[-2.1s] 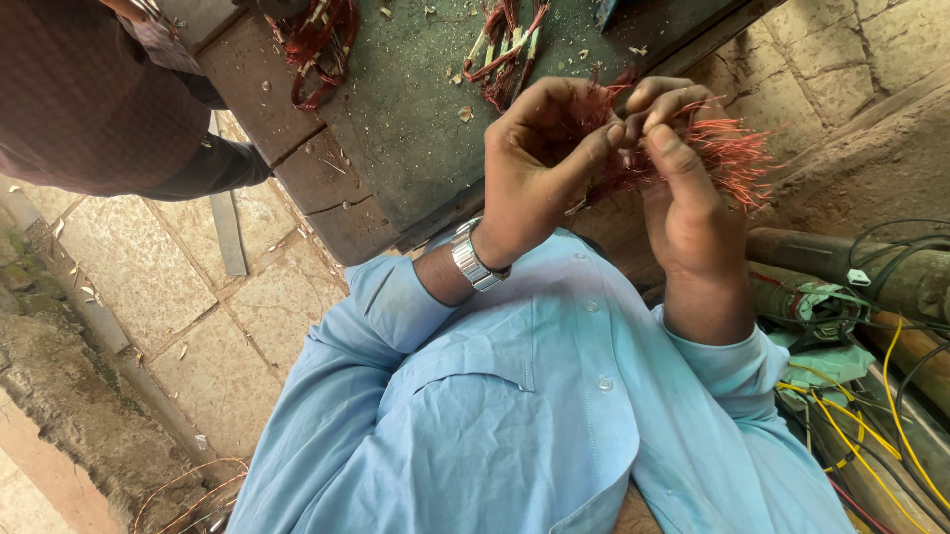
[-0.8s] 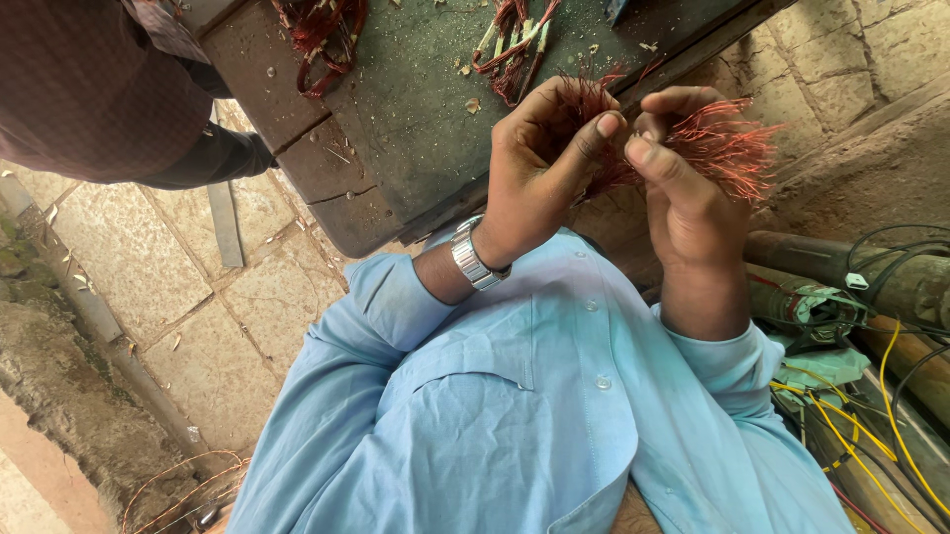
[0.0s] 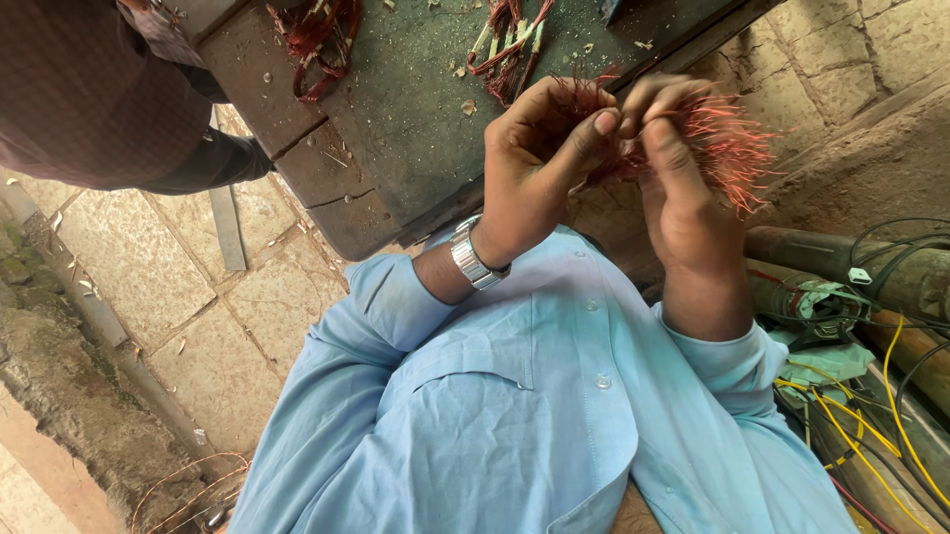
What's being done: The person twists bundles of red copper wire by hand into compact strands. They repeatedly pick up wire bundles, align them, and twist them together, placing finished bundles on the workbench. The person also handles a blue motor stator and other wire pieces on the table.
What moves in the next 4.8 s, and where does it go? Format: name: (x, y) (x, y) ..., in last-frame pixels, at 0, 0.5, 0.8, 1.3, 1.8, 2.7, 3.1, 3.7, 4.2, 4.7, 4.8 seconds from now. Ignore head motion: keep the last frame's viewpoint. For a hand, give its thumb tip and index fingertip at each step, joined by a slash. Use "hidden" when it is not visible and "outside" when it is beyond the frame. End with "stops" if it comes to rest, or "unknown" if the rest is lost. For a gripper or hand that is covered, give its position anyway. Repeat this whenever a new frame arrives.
frayed red copper wire bundle: (661, 142) (663, 146) (664, 146) (665, 154) (667, 151) (672, 156) (674, 157) (682, 153) stops
left hand: (603, 121)/(604, 108) (620, 136)/(616, 127) (622, 132)/(624, 118) (615, 130)/(630, 113) (627, 142)/(627, 135) (619, 138)/(622, 131) (614, 127)/(617, 120) (620, 127)/(623, 116) (631, 138)/(626, 124) (636, 141)/(626, 130) (640, 138)/(628, 129)
right hand: (652, 133)/(658, 121) (642, 126)/(649, 104) (651, 118)/(656, 104) (667, 118)/(674, 123) (652, 126)/(658, 111) (659, 130)/(664, 113) (666, 123)/(663, 107) (705, 116)/(689, 119) (662, 123)/(669, 110) stops

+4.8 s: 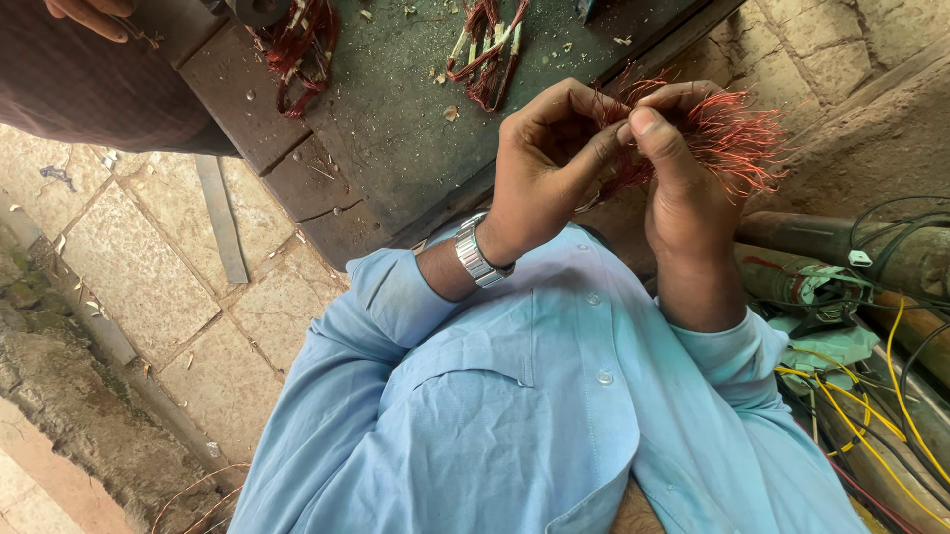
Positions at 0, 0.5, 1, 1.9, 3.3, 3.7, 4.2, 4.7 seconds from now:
left hand: (628, 130)/(616, 121) (632, 130)/(614, 134) (620, 122)/(620, 118) (605, 119)/(607, 119) (616, 132)/(617, 127) (599, 125)/(598, 120) (600, 125)/(597, 119) (606, 128)/(604, 120)
right hand: (645, 116)/(659, 99) (648, 116)/(665, 99) (661, 113)/(664, 101) (692, 107)/(689, 89) (642, 124)/(644, 110) (632, 117)/(634, 108) (637, 121)/(639, 107) (641, 117)/(641, 97)

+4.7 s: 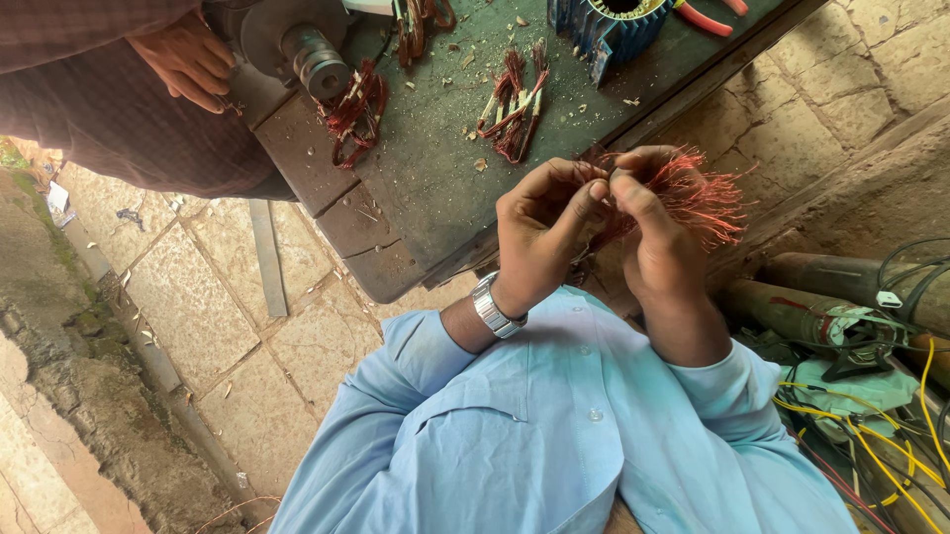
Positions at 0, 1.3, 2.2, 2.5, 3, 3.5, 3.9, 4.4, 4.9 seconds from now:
right hand: (628, 180)/(628, 162) (625, 180)/(629, 165) (625, 173)/(625, 161) (639, 164)/(631, 161) (621, 175)/(640, 165) (640, 159)/(633, 159) (663, 154)/(644, 164) (625, 172)/(625, 157) (636, 165)/(636, 157)

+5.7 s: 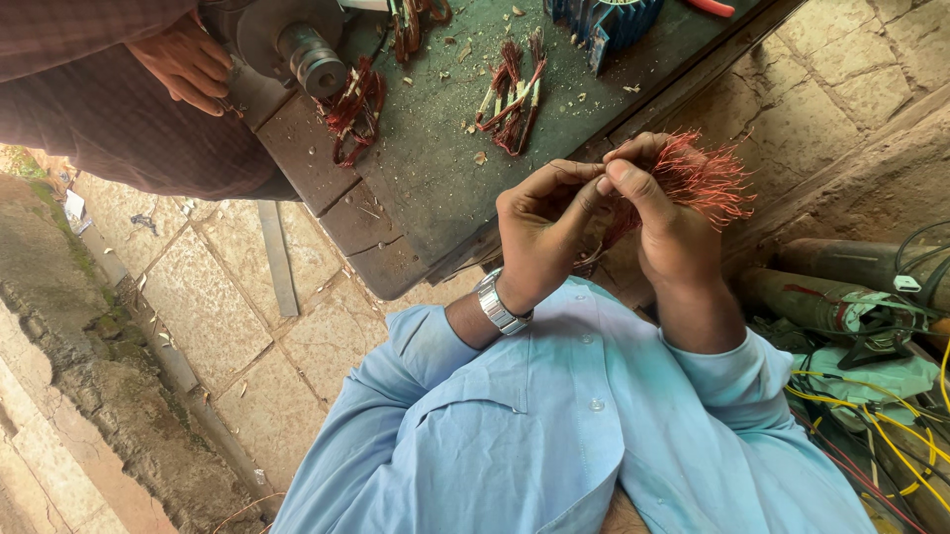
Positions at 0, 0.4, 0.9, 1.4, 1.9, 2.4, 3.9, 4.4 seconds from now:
right hand: (621, 166)/(621, 156) (628, 159)/(627, 150) (619, 166)/(617, 158) (619, 170)/(634, 150) (631, 158)/(641, 150) (615, 169)/(620, 150) (612, 175)/(614, 171) (616, 172)/(641, 155)

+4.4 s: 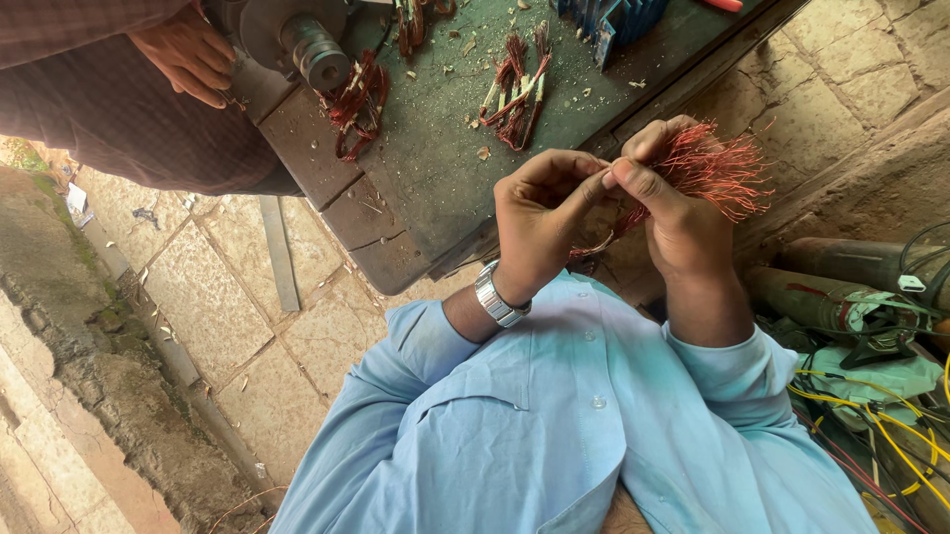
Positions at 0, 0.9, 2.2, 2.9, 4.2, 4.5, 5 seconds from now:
frayed red copper wire bundle: (663, 191) (659, 194) (746, 206) (688, 235) (614, 201) (526, 212) (483, 228)
left hand: (607, 177)/(602, 170) (612, 183)/(612, 164) (571, 191)/(568, 176) (561, 195)/(555, 183) (543, 243)/(549, 255) (485, 200)/(514, 191) (489, 210)/(492, 195)
right hand: (623, 167)/(648, 150) (609, 169)/(624, 158) (724, 138)/(707, 179) (604, 197)/(602, 221) (676, 146)/(664, 186) (579, 166)/(575, 202) (513, 208)/(538, 245)

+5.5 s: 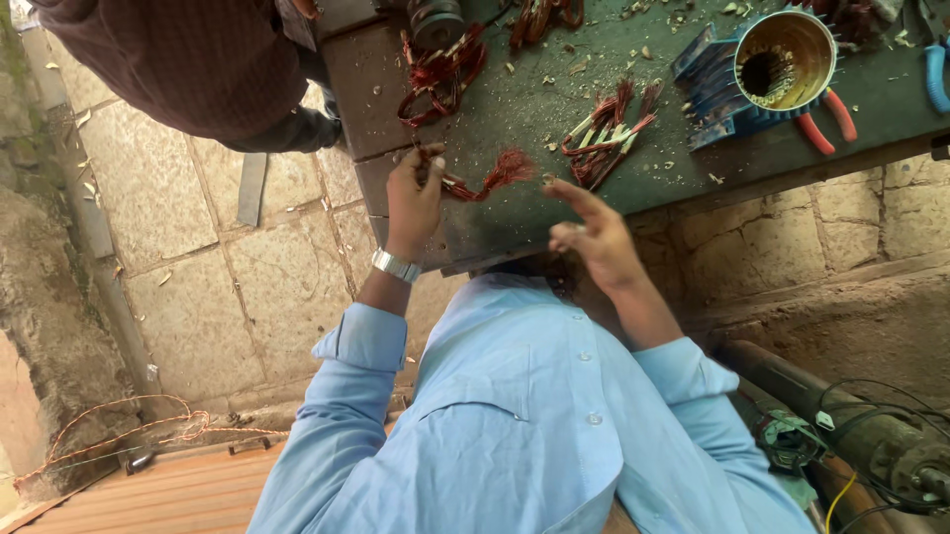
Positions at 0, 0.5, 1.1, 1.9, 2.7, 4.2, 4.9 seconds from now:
U-shaped copper wire bundle with white sleeves: (589, 141) (589, 141) (545, 70) (595, 110) (726, 275) (808, 310) (795, 302)
left hand: (446, 156)/(448, 146) (556, 142)/(557, 112) (553, 70)/(539, 72) (593, 85)/(588, 116) (766, 200)/(765, 230) (778, 323)/(825, 275) (766, 276)/(817, 216)
right hand: (557, 230)/(555, 182) (738, 255)/(735, 236) (743, 259)/(745, 245) (724, 250)/(715, 237) (739, 292)/(756, 257) (797, 323)/(825, 285) (781, 318)/(818, 292)

